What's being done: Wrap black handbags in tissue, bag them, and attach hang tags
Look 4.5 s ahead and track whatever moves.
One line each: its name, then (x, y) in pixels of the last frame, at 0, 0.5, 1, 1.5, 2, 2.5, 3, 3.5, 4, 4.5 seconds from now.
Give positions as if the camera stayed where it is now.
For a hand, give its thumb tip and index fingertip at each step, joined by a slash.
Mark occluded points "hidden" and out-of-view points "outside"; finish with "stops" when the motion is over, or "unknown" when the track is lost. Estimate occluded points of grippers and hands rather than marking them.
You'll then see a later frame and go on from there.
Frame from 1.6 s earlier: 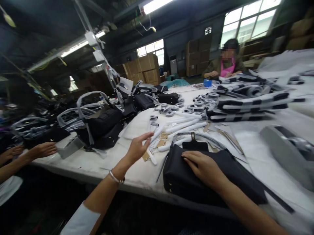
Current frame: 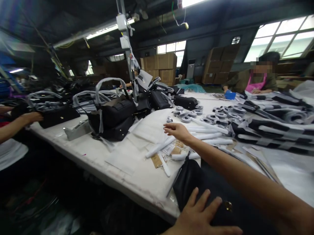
black handbag with gold clasp: (221, 196) (222, 192) (222, 189) (204, 177) (217, 188) (217, 188) (221, 192) stops
thin white wrapping sheet: hidden (147, 122) (150, 106) (223, 195) (232, 199) (229, 200) (236, 199) (233, 198) stops
right hand: (166, 130)/(163, 127) (156, 126)/(151, 125) (163, 99)/(160, 98) (246, 225)/(228, 210) outside/(225, 203) outside/(219, 201) outside/(223, 200) (243, 219)/(228, 201) (245, 220)/(227, 201) (253, 227)/(228, 207)

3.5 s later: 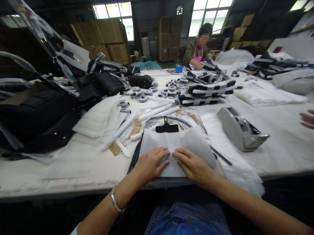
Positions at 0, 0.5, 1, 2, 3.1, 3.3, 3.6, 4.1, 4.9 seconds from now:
black handbag with gold clasp: (171, 150) (171, 150) (171, 150) (171, 150) (171, 150) (171, 150) (170, 148) (169, 139) (170, 145)
thin white wrapping sheet: (174, 150) (174, 150) (174, 150) (175, 148) (171, 145) (170, 139) (170, 138) (168, 133) (170, 144)
left hand: (168, 162)/(171, 154) (167, 163)/(170, 153) (167, 162)/(171, 154) (167, 161)/(170, 154) (161, 152)/(164, 145) (160, 139)/(158, 136) (162, 138)/(158, 136) (159, 133)/(158, 132) (162, 137)/(165, 137)
right hand: (179, 161)/(171, 154) (181, 161)/(171, 155) (185, 162)/(171, 158) (179, 162)/(170, 158) (181, 160)/(177, 143) (184, 141)/(179, 135) (180, 135)/(179, 134) (184, 130)/(179, 128) (178, 137)/(174, 137)

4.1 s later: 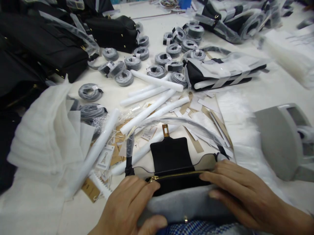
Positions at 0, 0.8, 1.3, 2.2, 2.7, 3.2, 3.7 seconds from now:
black handbag with gold clasp: (179, 189) (178, 189) (180, 201) (177, 196) (182, 213) (184, 219) (183, 218)
thin white wrapping sheet: (182, 204) (179, 195) (176, 193) (187, 183) (182, 171) stops
left hand: (163, 211)/(158, 186) (165, 179)/(170, 172) outside/(186, 199) outside/(186, 202) outside/(184, 204) outside outside
right hand: (212, 189)/(201, 177) (192, 171)/(183, 169) (192, 211)/(185, 180) (171, 145)/(168, 137) (196, 213)/(180, 214) (189, 226)/(177, 213) (185, 229)/(184, 226)

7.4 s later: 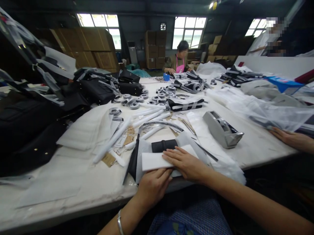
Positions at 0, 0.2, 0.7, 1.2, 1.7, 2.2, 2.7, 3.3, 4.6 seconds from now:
white foam tube: (145, 136) (145, 136) (145, 136) (147, 135) (154, 128) (168, 102) (179, 172) hidden hidden
left hand: (170, 178)/(174, 169) (169, 182)/(175, 174) (173, 177)/(175, 157) (169, 171)/(176, 158) (166, 170)/(176, 158) (165, 169)/(174, 156) (174, 170)/(176, 154) (168, 170)/(177, 158) (181, 167)/(187, 156)
right hand: (173, 167)/(162, 157) (172, 171)/(163, 159) (175, 151)/(171, 154) (156, 131)/(153, 132) (165, 124)/(163, 122) (196, 132)/(190, 115) (195, 173)/(187, 170) (196, 166)/(187, 159) (208, 179)/(206, 169)

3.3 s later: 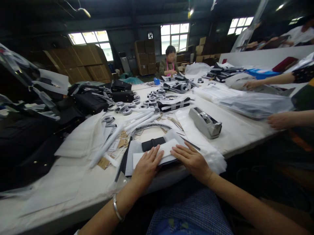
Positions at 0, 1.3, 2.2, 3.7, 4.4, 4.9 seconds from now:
folded white foam pad: (157, 154) (154, 154) (146, 150) (151, 150) (155, 156) (155, 157)
long white tissue strip: hidden hidden (208, 161) (178, 185) (179, 180) (153, 124)
left hand: (156, 164)/(163, 152) (166, 160)/(171, 149) (156, 154)/(160, 140) (160, 157)/(167, 146) (168, 161)/(171, 151) (167, 160)/(172, 151)
right hand: (179, 156)/(169, 151) (189, 166)/(187, 157) (197, 152)/(193, 146) (175, 167)/(170, 167) (151, 133)/(153, 131) (148, 129)/(149, 124)

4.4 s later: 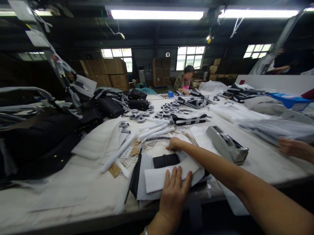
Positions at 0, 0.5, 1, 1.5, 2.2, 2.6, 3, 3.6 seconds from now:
long white tissue strip: (194, 210) (170, 138) (184, 162) (193, 182) (201, 205) outside (214, 204) (195, 171)
left hand: (186, 184)/(191, 173) (185, 183)/(192, 173) (185, 183)/(191, 172) (185, 186)/(185, 174) (184, 188)/(190, 173) (183, 187)/(190, 173) (184, 187)/(191, 176) (185, 189)/(189, 181)
right hand: (165, 146)/(167, 144) (164, 142)/(165, 137) (189, 165)/(179, 163) (202, 181)/(189, 180) (212, 219)/(198, 213) outside/(205, 234) (217, 196)/(202, 187) (198, 171)/(188, 167)

